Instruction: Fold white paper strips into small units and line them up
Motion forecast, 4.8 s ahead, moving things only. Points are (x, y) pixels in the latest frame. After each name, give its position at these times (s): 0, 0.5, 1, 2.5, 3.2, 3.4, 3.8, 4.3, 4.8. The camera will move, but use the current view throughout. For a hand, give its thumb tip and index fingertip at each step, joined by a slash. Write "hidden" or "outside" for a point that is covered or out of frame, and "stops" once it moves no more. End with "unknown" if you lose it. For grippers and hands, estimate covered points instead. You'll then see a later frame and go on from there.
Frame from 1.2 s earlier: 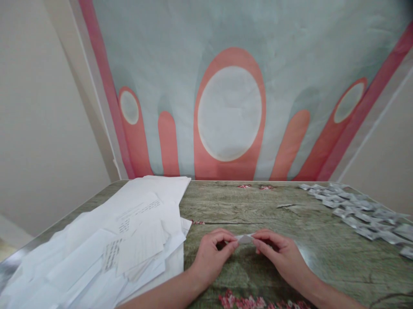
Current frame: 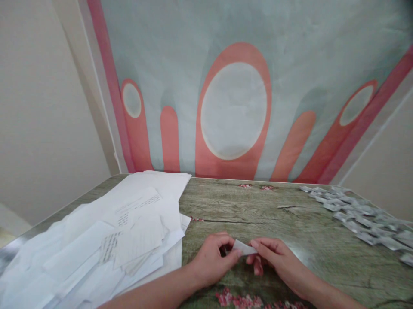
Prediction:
small folded white paper: (244, 248) (240, 247) (240, 246) (244, 240) (242, 238) (243, 238) (241, 236) (242, 245) (243, 248)
left hand: (240, 252)/(238, 259) (239, 248)/(238, 254) (240, 248)/(238, 254) (235, 241)/(237, 258) (234, 240)/(235, 257) (236, 242)/(237, 260) (235, 240)/(237, 257) (239, 252)/(244, 238) (244, 254)/(245, 241)
right hand: (253, 243)/(249, 258) (250, 249)/(249, 266) (249, 251)/(254, 266) (252, 246)/(255, 263) (253, 242)/(257, 258) (254, 242)/(260, 258) (254, 240)/(255, 252) (252, 245)/(256, 258) (249, 255)/(246, 258)

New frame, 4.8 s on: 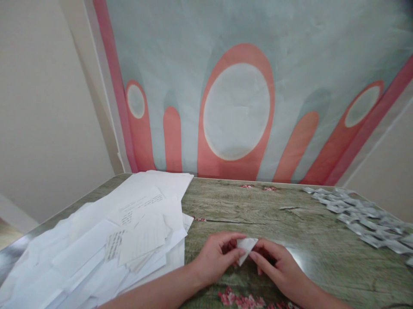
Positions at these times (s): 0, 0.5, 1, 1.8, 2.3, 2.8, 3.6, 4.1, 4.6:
left hand: (247, 254)/(247, 241) (252, 269)/(247, 241) (248, 261)/(247, 242) (241, 260)/(250, 245) (237, 257)/(248, 252) (246, 270)/(247, 248) (240, 260)/(238, 261) (237, 252)/(236, 254) (239, 250)/(234, 250)
right hand: (252, 255)/(248, 259) (251, 255)/(249, 262) (250, 256)/(251, 263) (257, 253)/(248, 249) (258, 255)/(244, 253) (257, 263)/(245, 255) (251, 263)/(243, 259) (251, 250)/(251, 257) (249, 248)/(252, 254)

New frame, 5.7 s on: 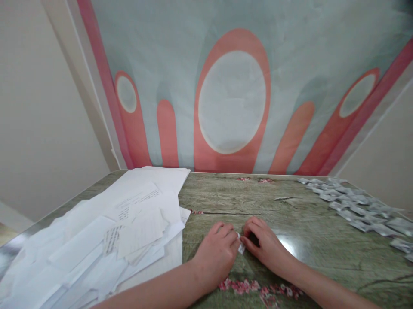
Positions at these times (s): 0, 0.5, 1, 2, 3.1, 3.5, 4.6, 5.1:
left hand: (239, 250)/(241, 244) (238, 253)/(240, 242) (237, 253)/(235, 247) (234, 254)/(237, 246) (229, 247)/(237, 244) (230, 244)/(238, 242) (234, 246)/(240, 245) (244, 256)/(242, 250)
right hand: (245, 238)/(247, 241) (252, 250)/(242, 247) (253, 252)/(243, 246) (252, 246)/(237, 240) (252, 247)/(241, 241) (252, 249)/(242, 244) (251, 249)/(248, 246) (249, 244)/(251, 249)

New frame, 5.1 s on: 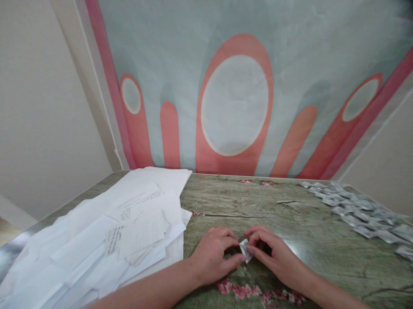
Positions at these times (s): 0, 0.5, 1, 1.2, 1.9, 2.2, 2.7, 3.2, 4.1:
left hand: (245, 260)/(244, 253) (240, 251)/(243, 258) (242, 251)/(237, 253) (237, 251)/(235, 252) (236, 251)/(235, 253) (238, 252)/(238, 255) (240, 250)/(238, 252) stops
right hand: (250, 247)/(252, 252) (247, 255)/(247, 253) (249, 247)/(251, 252) (250, 251)/(248, 247) (250, 252)/(246, 255) (250, 252)/(246, 255) (248, 247)/(250, 256) stops

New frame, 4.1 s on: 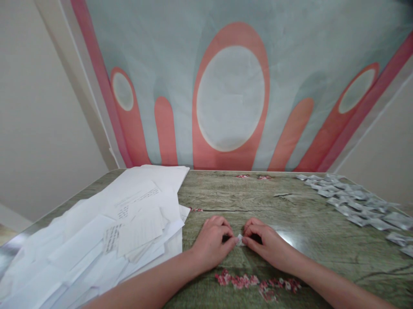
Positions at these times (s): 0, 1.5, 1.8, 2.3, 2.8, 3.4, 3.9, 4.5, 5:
left hand: (237, 241)/(234, 244) (238, 241)/(241, 239) (239, 242)/(239, 241) (237, 242)/(238, 239) (237, 241)/(237, 239) (237, 242)/(236, 240) (235, 248)/(238, 238) (240, 262)/(237, 240) (238, 256)/(236, 241)
right hand: (245, 239)/(248, 245) (243, 236)/(245, 240) (243, 235)/(245, 239) (255, 238)/(242, 237) (248, 245)/(241, 244) (257, 239)/(243, 237) (251, 248)/(237, 241) stops

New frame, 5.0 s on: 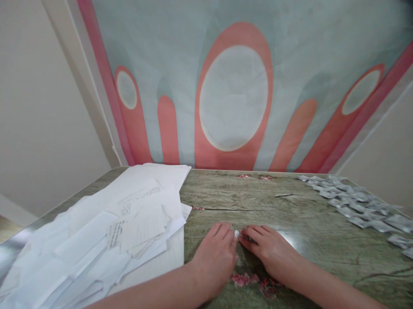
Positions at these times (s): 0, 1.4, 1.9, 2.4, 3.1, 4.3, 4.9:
small folded white paper: (237, 234) (240, 248) (241, 258) (243, 258) (243, 260) (243, 266) (245, 266)
right hand: (250, 248)/(240, 242) (263, 259)/(243, 251) (260, 268)/(243, 258) (252, 262)/(244, 263) (252, 263)/(244, 264) (250, 267)/(241, 259) (254, 264)/(242, 258)

